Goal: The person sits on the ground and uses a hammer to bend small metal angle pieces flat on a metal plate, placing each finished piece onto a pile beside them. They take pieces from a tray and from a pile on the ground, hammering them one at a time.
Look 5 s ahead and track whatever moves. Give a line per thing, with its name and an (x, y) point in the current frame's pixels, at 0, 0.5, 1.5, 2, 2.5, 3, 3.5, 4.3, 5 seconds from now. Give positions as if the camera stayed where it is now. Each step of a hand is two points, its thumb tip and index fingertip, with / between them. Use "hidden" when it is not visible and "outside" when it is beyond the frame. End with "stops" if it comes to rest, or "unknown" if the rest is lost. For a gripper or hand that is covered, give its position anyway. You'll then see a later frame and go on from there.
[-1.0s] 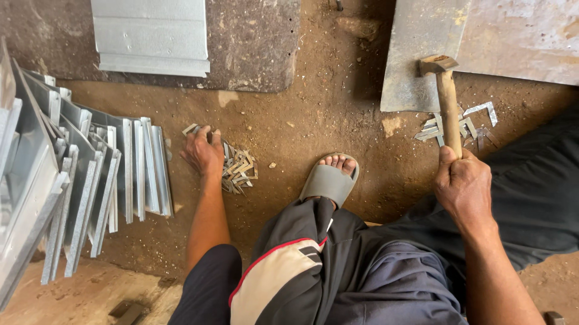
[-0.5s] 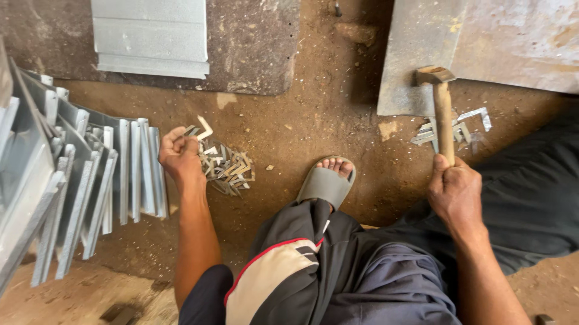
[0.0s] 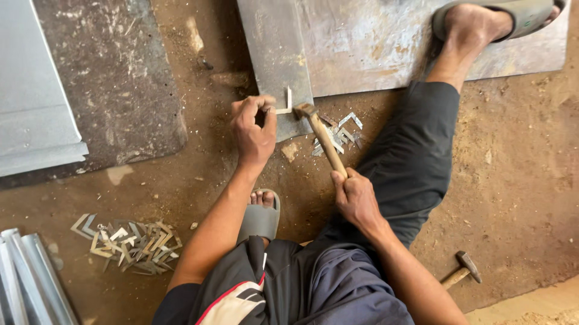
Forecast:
wooden-handled hammer: (326, 143) (319, 131) (332, 133) (325, 120) (332, 123) (330, 130) (328, 128) stops
small L-shaped metal piece: (288, 107) (287, 108) (289, 107) (280, 93) (283, 92) (281, 155) hidden hidden hidden
small L-shaped metal piece: hidden hidden hidden hidden hidden hidden hidden (193, 150) (284, 103)
left hand: (270, 109)/(268, 104) (272, 109)/(254, 86) (274, 95)/(285, 83) (267, 97)/(255, 95) (266, 94)/(261, 94) (273, 157)/(271, 152) (229, 174)/(228, 168) (183, 160)/(186, 158) (272, 99)/(268, 95)
right hand: (334, 171)/(344, 187) (335, 168)/(342, 179) (343, 163)/(350, 177) (334, 160)/(340, 171) (340, 163)/(345, 172) (342, 163)/(351, 175) (335, 160)/(346, 179) (332, 160)/(341, 175) (333, 166)/(341, 178)

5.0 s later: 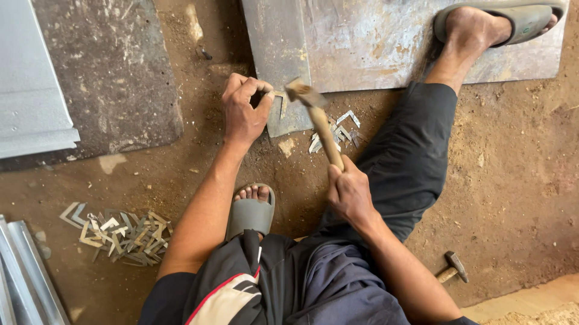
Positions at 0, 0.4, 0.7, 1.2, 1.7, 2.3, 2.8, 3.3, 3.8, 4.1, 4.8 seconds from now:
wooden-handled hammer: (322, 126) (317, 123) (312, 144) (323, 130) (316, 126) (309, 115) (323, 125) (318, 126) (315, 124) (442, 83) (498, 218)
small L-shaped metal piece: (283, 97) (284, 98) (283, 98) (288, 106) (288, 111) (289, 107) (278, 157) hidden hidden hidden hidden
left hand: (272, 93)/(267, 89) (272, 93)/(269, 92) (271, 93)/(269, 89) (278, 97)/(277, 81) (283, 119)/(274, 101) (284, 119)/(277, 106) (274, 168)/(271, 174) (291, 166)/(287, 156) (188, 298)/(213, 273) (187, 304)/(223, 299) (245, 198)/(241, 194)
right hand: (331, 164)/(337, 175) (330, 165)/(336, 174) (327, 178)/(333, 185) (336, 169)/(342, 181) (336, 168)/(340, 173) (328, 155)/(337, 166) (344, 157)/(355, 167) (331, 160)/(340, 173) (314, 157)/(325, 167) (429, 134)/(436, 140) (472, 256)/(465, 248)

